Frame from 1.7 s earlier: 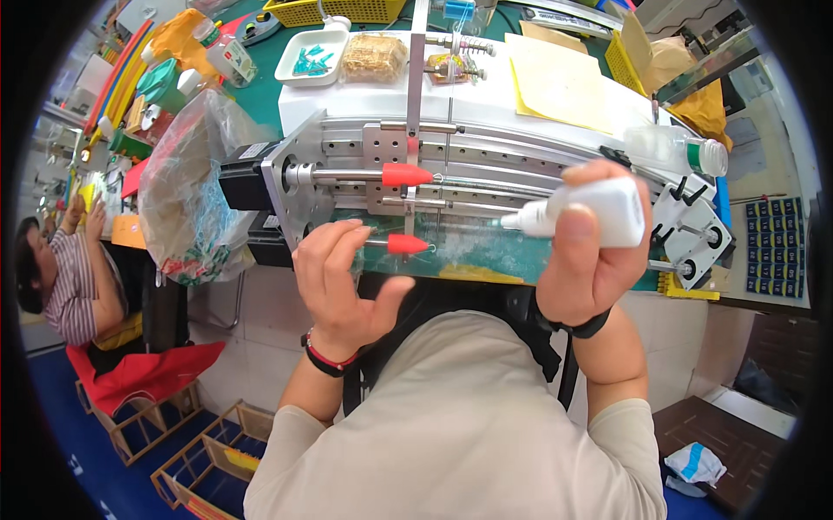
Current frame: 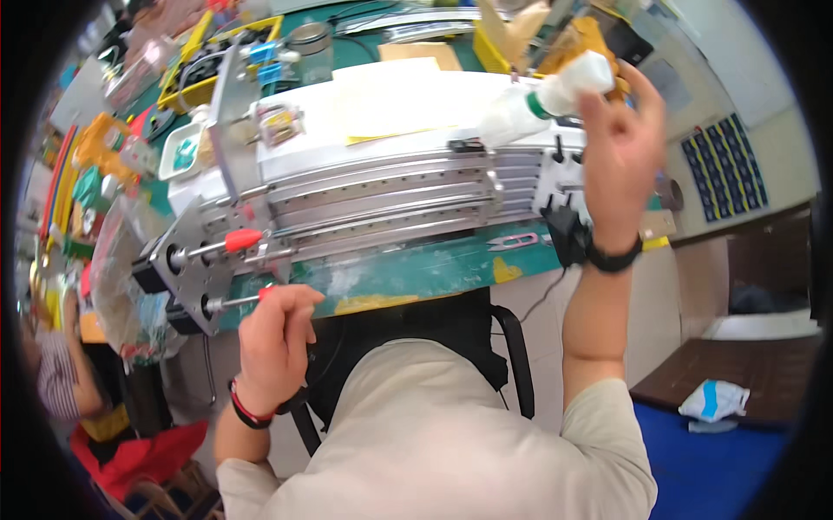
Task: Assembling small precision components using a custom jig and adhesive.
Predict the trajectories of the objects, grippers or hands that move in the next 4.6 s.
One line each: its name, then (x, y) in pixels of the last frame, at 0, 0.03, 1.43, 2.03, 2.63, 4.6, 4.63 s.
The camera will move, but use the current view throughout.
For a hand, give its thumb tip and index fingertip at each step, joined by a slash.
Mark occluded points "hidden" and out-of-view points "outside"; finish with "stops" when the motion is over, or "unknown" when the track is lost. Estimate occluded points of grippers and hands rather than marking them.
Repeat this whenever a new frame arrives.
black utility knife: hidden hidden (394, 330) (354, 328) (433, 301) (433, 246) (433, 246)
left hand: (301, 305)/(305, 306) (301, 303)/(306, 304) (291, 294)/(288, 288) (288, 291)/(289, 283) (195, 306)/(192, 254) (337, 387)/(335, 355) (373, 391)/(384, 367)
right hand: (599, 98)/(612, 91) (600, 113)/(615, 104) (352, 328)/(341, 303) (321, 323)/(309, 307) (401, 309)/(392, 285) (574, 237)/(558, 236) (586, 230)/(570, 231)

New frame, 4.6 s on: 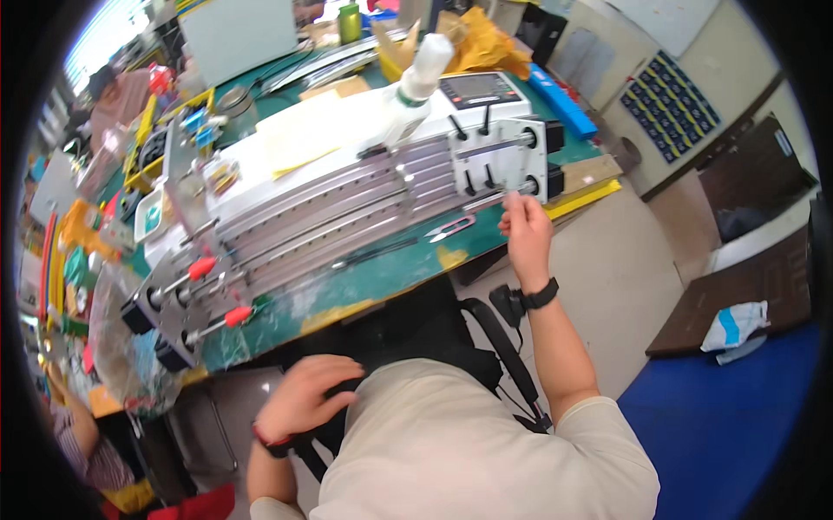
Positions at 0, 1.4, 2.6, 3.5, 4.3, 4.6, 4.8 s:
left hand: (355, 398)/(360, 373) (394, 344)/(402, 327) (462, 312)/(464, 299) (522, 268)/(526, 220) (526, 269)/(530, 218) (529, 262)/(535, 211) (526, 265)/(535, 214)
right hand: (516, 193)/(505, 201) (484, 223)/(478, 225) (469, 309)/(485, 310) (607, 205)/(608, 206) (601, 207)/(603, 206) stops

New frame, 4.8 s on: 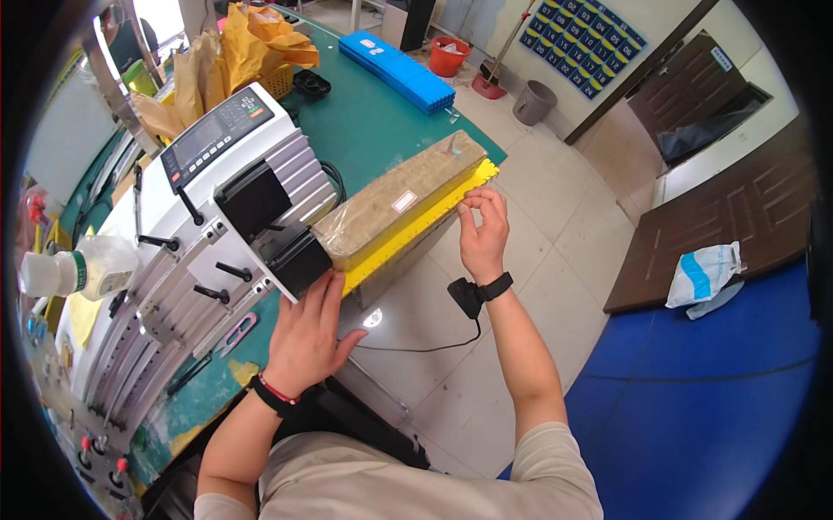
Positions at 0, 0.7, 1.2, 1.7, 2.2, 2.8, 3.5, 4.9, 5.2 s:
left hand: (356, 335)/(338, 272) (355, 337)/(339, 274) (356, 337)/(340, 274) (351, 343)/(345, 292) (334, 427)/(328, 416) (196, 418)/(195, 412) (210, 400)/(214, 389) (143, 483)/(154, 485) (145, 506)/(150, 512)
right hand: (463, 206)/(466, 206) (466, 211)/(469, 210) (466, 208)/(469, 208) (458, 419)/(462, 415) (380, 403)/(385, 399) (215, 413)/(216, 410) (271, 302)/(278, 311) (242, 342)/(245, 353) (223, 350)/(231, 365)

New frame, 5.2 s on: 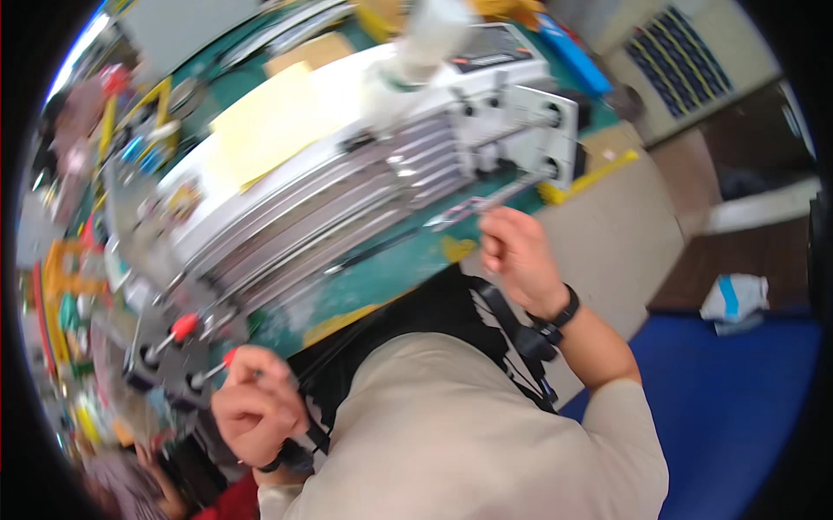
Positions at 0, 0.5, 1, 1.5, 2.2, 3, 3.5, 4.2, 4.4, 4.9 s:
left hand: (288, 405)/(290, 415) (265, 342)/(248, 333) (260, 343)/(240, 334) (273, 324)/(265, 322) (272, 363)/(268, 364) (374, 358)/(372, 355) (393, 314)/(390, 308) (396, 314)/(393, 308) (397, 315)/(394, 309) (376, 381)/(352, 336)
right hand: (485, 218)/(489, 233) (346, 333)/(340, 320) (275, 324)/(271, 321) (309, 307)/(333, 299) (289, 328)/(292, 327) (533, 147)/(522, 162) (537, 117)/(540, 133) (511, 142)/(500, 149) (509, 150)/(502, 157) (421, 312)/(434, 319)

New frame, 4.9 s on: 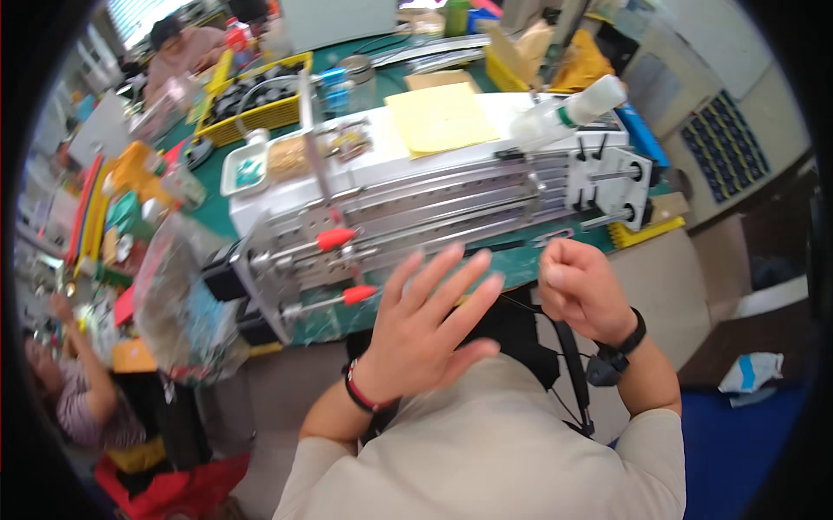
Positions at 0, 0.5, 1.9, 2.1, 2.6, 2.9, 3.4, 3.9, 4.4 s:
left hand: (497, 330)/(492, 280) (553, 315)/(560, 303) unknown
right hand: (545, 269)/(551, 278) (562, 312)/(574, 314) (654, 233)/(658, 231) (654, 235)/(657, 235) (656, 231)/(658, 231) (586, 361)/(588, 359) (615, 312)/(618, 310) (603, 270)/(607, 271) (612, 166)/(612, 176)

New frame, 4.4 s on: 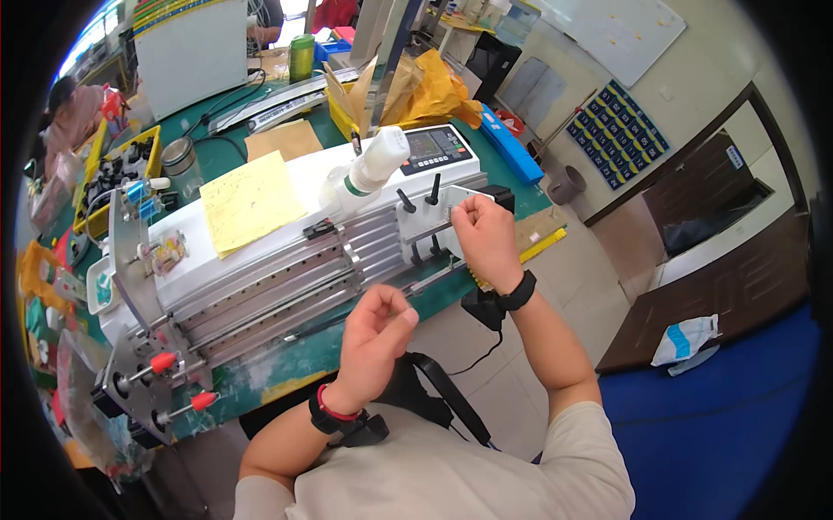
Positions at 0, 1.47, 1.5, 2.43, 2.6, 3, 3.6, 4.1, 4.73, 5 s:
left hand: (410, 318)/(406, 308) (193, 371)/(193, 371) (192, 359)/(188, 354) (198, 357)/(174, 345) (204, 354)/(173, 343) (200, 350)/(178, 342) (237, 381)/(234, 378) (344, 430)/(327, 394) (374, 438)/(366, 419) (375, 441)/(359, 435)
right hand: (458, 209)/(460, 218) (379, 302)/(382, 307) (371, 322)/(375, 324) (234, 381)/(228, 379) (217, 341)/(212, 332) (205, 337)/(207, 328) (332, 379)/(334, 372) (347, 424)/(354, 421) (388, 422)/(399, 423) (392, 442)/(399, 426)

